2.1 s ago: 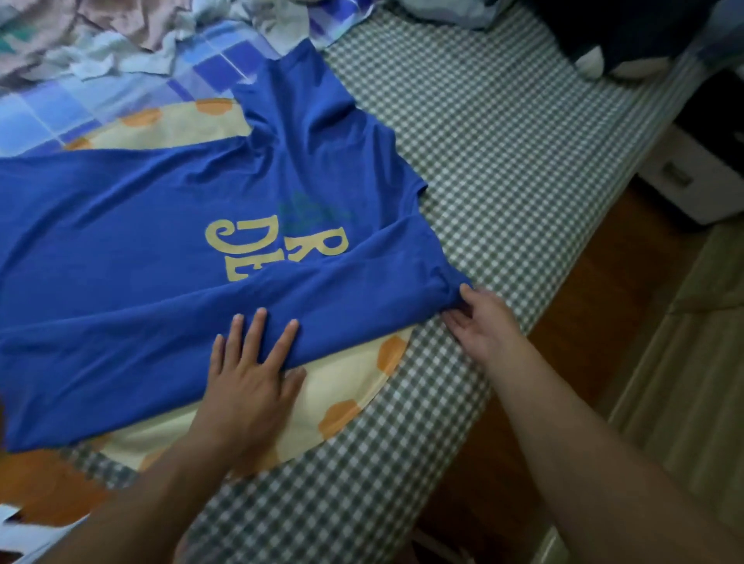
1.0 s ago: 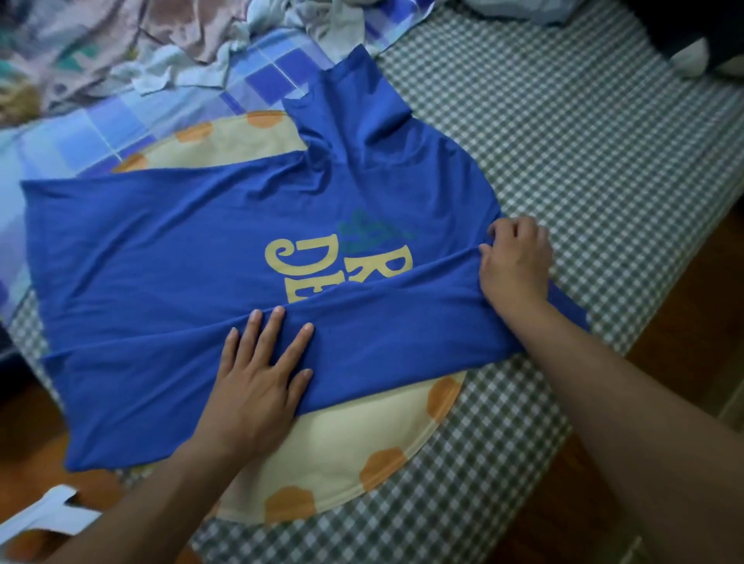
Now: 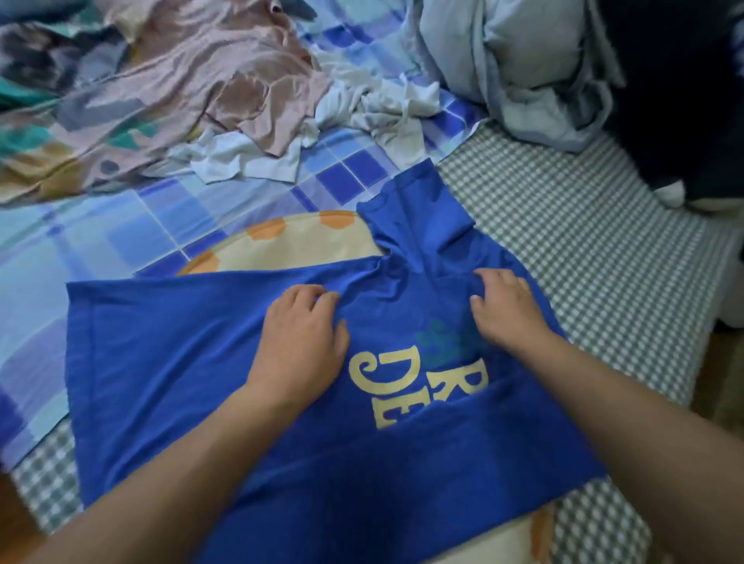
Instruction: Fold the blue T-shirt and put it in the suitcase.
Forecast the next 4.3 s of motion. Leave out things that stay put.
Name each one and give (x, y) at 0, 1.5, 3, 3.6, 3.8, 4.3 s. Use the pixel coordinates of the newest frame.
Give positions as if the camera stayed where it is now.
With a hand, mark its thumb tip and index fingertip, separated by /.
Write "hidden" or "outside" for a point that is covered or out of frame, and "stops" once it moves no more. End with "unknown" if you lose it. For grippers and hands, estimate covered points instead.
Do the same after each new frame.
blue T-shirt: (349, 372) (426, 310) (356, 371) (372, 400) (386, 438) (387, 455)
left hand: (339, 321)/(331, 300) (413, 216)/(402, 207) (306, 284)/(293, 249) (163, 314)/(132, 311) (140, 465)/(106, 478) outside
right hand: (475, 294)/(481, 270) (499, 189)/(504, 170) (453, 263)/(431, 233) (474, 268)/(468, 263) (535, 335)/(529, 323) (583, 402)/(568, 387)

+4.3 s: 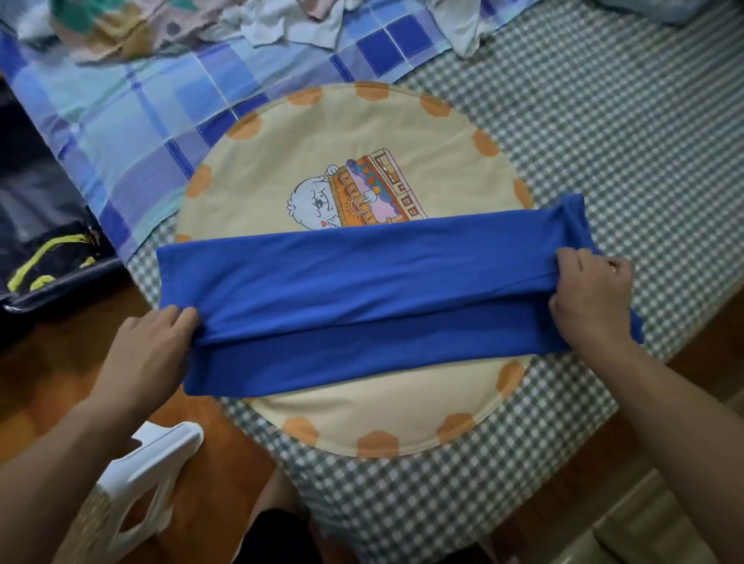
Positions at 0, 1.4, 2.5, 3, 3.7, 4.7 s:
blue T-shirt: (384, 297) (400, 279) (424, 287) (431, 282) (438, 280) (421, 283)
left hand: (165, 362)/(182, 338) (446, 307)/(441, 299) (462, 297)/(447, 296) (465, 306)/(458, 281) (510, 313)/(514, 285) (518, 312)/(520, 277)
right hand: (578, 286)/(567, 271) (583, 196)/(615, 181) (657, 212)/(651, 202) (608, 271)/(616, 275) (599, 301)/(604, 298) (583, 250)/(611, 233)

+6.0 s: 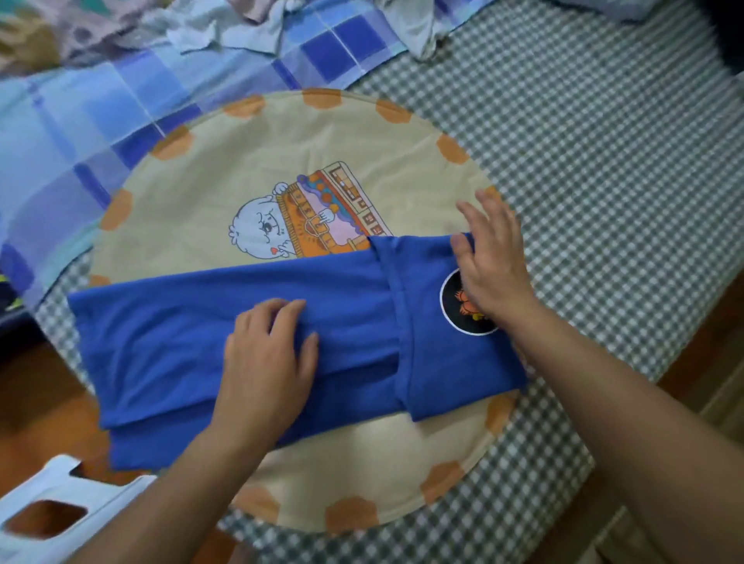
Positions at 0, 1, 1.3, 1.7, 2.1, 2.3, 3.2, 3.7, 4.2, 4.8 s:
blue T-shirt: (314, 340) (311, 338) (294, 336) (295, 339) (308, 345) (307, 343) (331, 341) (364, 327) (376, 331) (368, 327)
left hand: (305, 334)/(294, 305) (388, 258)/(378, 251) (377, 260)/(379, 244) (404, 306)/(397, 284) (256, 342)/(233, 302) (113, 389)/(79, 378) (260, 362)/(235, 278) (354, 334)/(316, 329) (369, 354)/(342, 307) (368, 371)/(332, 306)
right hand: (458, 234)/(462, 210) (422, 386)/(420, 386) (399, 396)/(401, 387) (428, 278)/(428, 244) (361, 305)/(369, 259) (357, 300)/(369, 256) (358, 302)/(368, 255) (437, 299)/(453, 263) (432, 316)/(444, 289) (461, 303)/(484, 272)

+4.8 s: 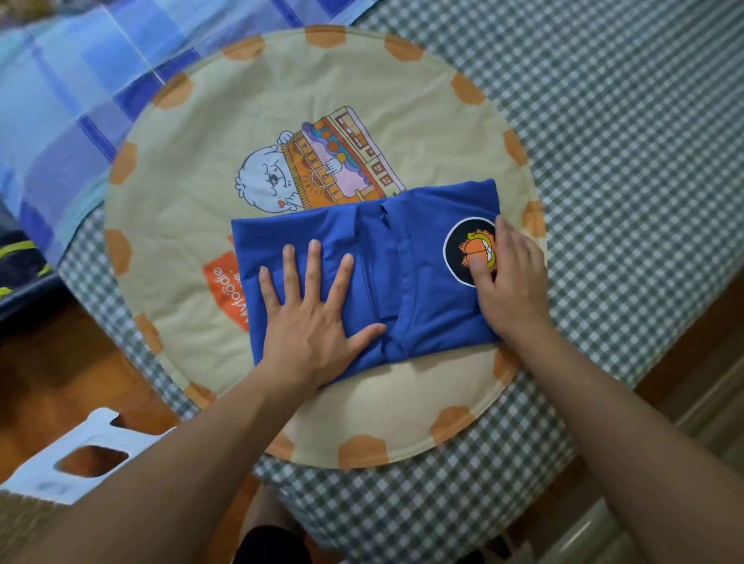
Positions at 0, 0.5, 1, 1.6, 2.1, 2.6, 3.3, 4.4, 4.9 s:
blue T-shirt: (378, 279) (366, 285) (314, 301) (323, 306) (306, 271) (300, 264) outside (62, 215) (69, 211)
left hand: (379, 321)/(342, 258) (229, 270)/(252, 263) (245, 298)/(252, 284) (323, 239)/(318, 197) (274, 242)/(271, 194) (253, 259)/(233, 203) outside (17, 190)/(51, 177) (55, 215)/(59, 191)
right hand: (474, 253)/(500, 221) (404, 274)/(418, 240) (364, 269)/(380, 236) (353, 337)/(400, 324) (329, 232)/(357, 190) (325, 280)/(360, 241) outside (65, 241)/(88, 226) (33, 239)/(45, 207)

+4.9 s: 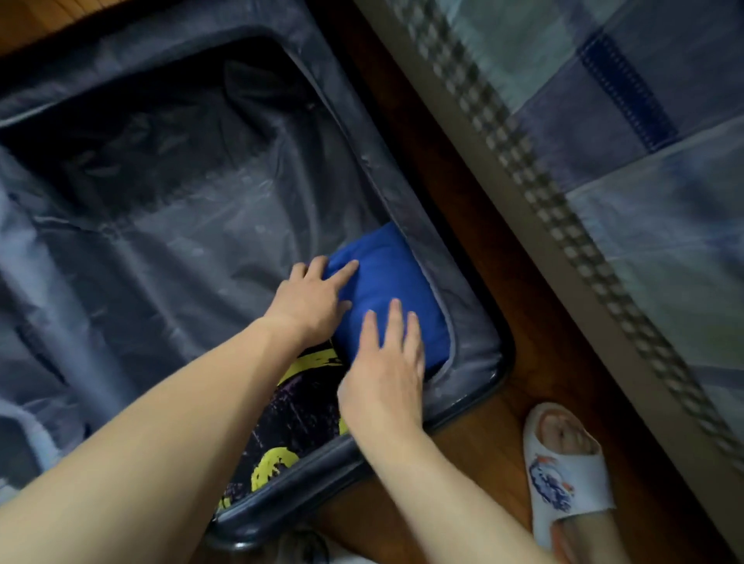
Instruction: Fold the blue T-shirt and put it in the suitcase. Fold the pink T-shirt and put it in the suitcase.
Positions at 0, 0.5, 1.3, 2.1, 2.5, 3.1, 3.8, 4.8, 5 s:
blue T-shirt: (389, 297) (378, 311) (418, 332) stops
left hand: (349, 298)/(351, 253) (329, 293)/(349, 268) unknown
right hand: (358, 363)/(380, 299) (358, 322)/(354, 269) unknown

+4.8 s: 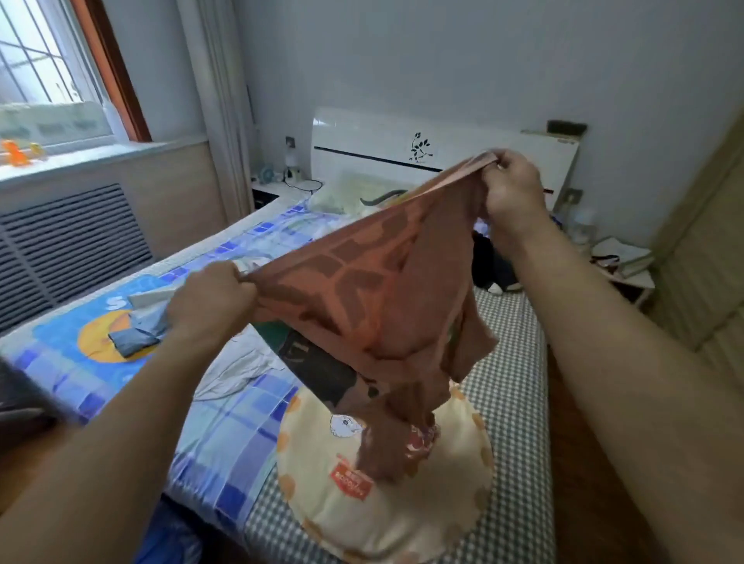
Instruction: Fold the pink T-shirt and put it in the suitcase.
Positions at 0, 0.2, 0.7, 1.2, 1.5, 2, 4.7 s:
pink patterned T-shirt: (378, 308) (379, 405) (393, 434) (388, 440) (348, 428) (335, 438) (293, 461)
left hand: (248, 290)/(239, 297) (301, 449)/(290, 412) (338, 486)/(344, 449) (320, 446)/(324, 446) (282, 363)/(280, 364) (161, 464)/(155, 463) (215, 400)/(217, 402)
right hand: (484, 166)/(471, 158) (388, 312)/(378, 320) (335, 464)/(336, 467) (331, 456)/(331, 444) (398, 410)/(395, 403) (488, 440)/(484, 429) (442, 516)/(436, 512)

